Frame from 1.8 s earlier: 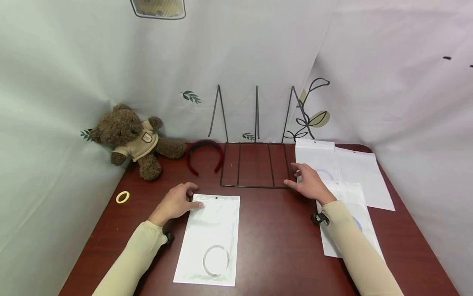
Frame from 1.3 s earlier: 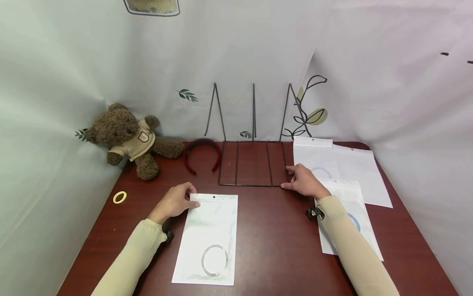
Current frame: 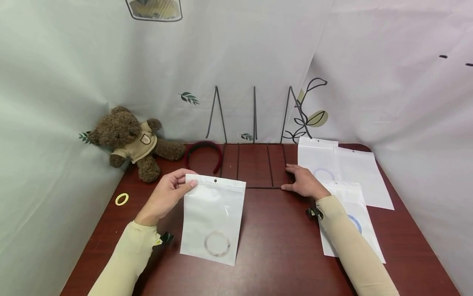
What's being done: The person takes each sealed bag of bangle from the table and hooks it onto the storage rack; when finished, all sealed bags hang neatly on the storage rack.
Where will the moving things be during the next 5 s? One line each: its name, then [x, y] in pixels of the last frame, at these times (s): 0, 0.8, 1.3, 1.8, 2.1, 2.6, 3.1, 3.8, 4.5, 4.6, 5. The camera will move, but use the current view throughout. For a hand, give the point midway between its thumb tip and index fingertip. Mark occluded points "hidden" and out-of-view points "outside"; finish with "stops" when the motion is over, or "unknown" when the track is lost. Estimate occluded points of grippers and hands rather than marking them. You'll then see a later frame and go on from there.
sealed bag with grey-brown bangle: [213, 218] [210, 183] [208, 170] [213, 160] [215, 150] [215, 132] [215, 123] stops
left hand: [193, 181] [181, 155] [178, 140] [183, 131] [186, 122] [191, 105] [192, 99] [181, 113] [210, 163] [213, 168] [219, 181]

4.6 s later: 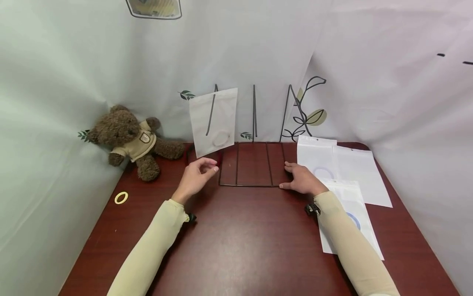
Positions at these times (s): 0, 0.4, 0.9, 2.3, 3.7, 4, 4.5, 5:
sealed bag with blue bangle: [350, 214] [350, 214] [350, 214] [345, 217] [327, 201] [322, 200] [305, 191] [285, 176]
left hand: [212, 166] [219, 179] stops
right hand: [281, 176] [281, 176] [281, 176] [344, 183] [339, 176] [335, 172] [321, 169] [295, 157]

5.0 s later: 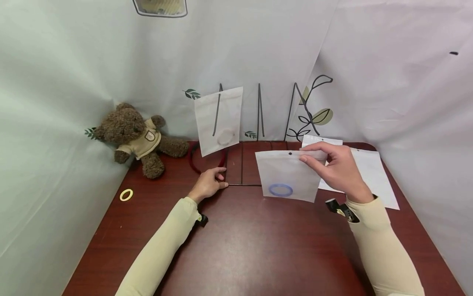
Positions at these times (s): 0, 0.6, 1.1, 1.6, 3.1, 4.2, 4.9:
sealed bag with blue bangle: [290, 176] [266, 165] [263, 159] [261, 139] [260, 127] stops
right hand: [300, 157] [275, 141] [270, 130] [268, 111] [276, 106] [334, 131] [359, 147]

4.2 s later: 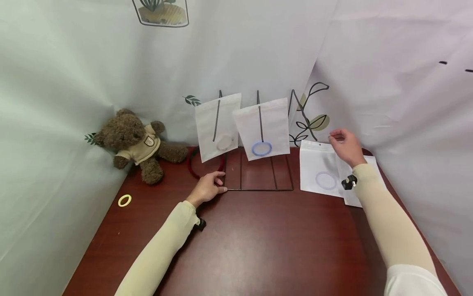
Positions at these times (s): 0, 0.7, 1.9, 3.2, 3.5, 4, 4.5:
sealed bag with white bangle: [366, 178] [366, 178] [351, 178] [336, 169] [332, 169] [320, 171] [313, 166]
right hand: [330, 136] [355, 151] [362, 155] [360, 145] [355, 148] [345, 149] [335, 141]

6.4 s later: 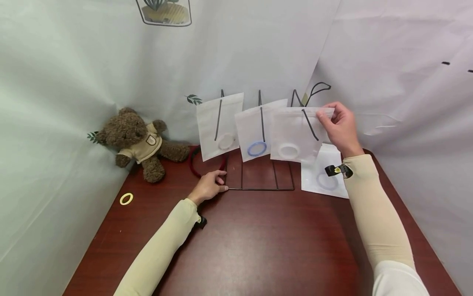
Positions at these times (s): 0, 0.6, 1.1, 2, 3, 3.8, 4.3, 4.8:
sealed bag with lavender bangle: [324, 171] [324, 171] [324, 171] [327, 170] [338, 166] [366, 159] [352, 172] [319, 182]
right hand: [318, 111] [325, 127] [331, 137] [333, 154] [367, 148] [399, 141] [391, 147] [354, 151]

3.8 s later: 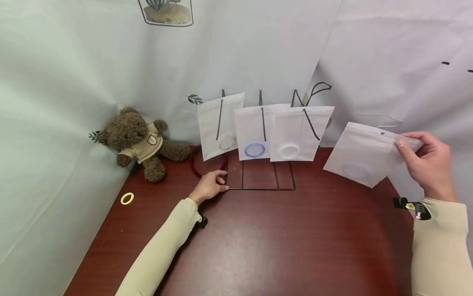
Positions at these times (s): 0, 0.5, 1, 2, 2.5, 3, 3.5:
sealed bag with lavender bangle: [367, 155] [356, 166] [325, 174] [271, 165] [266, 163] [264, 151] [263, 143]
right hand: [400, 140] [391, 146] [354, 150] [286, 143] [277, 139] [275, 126] [274, 117]

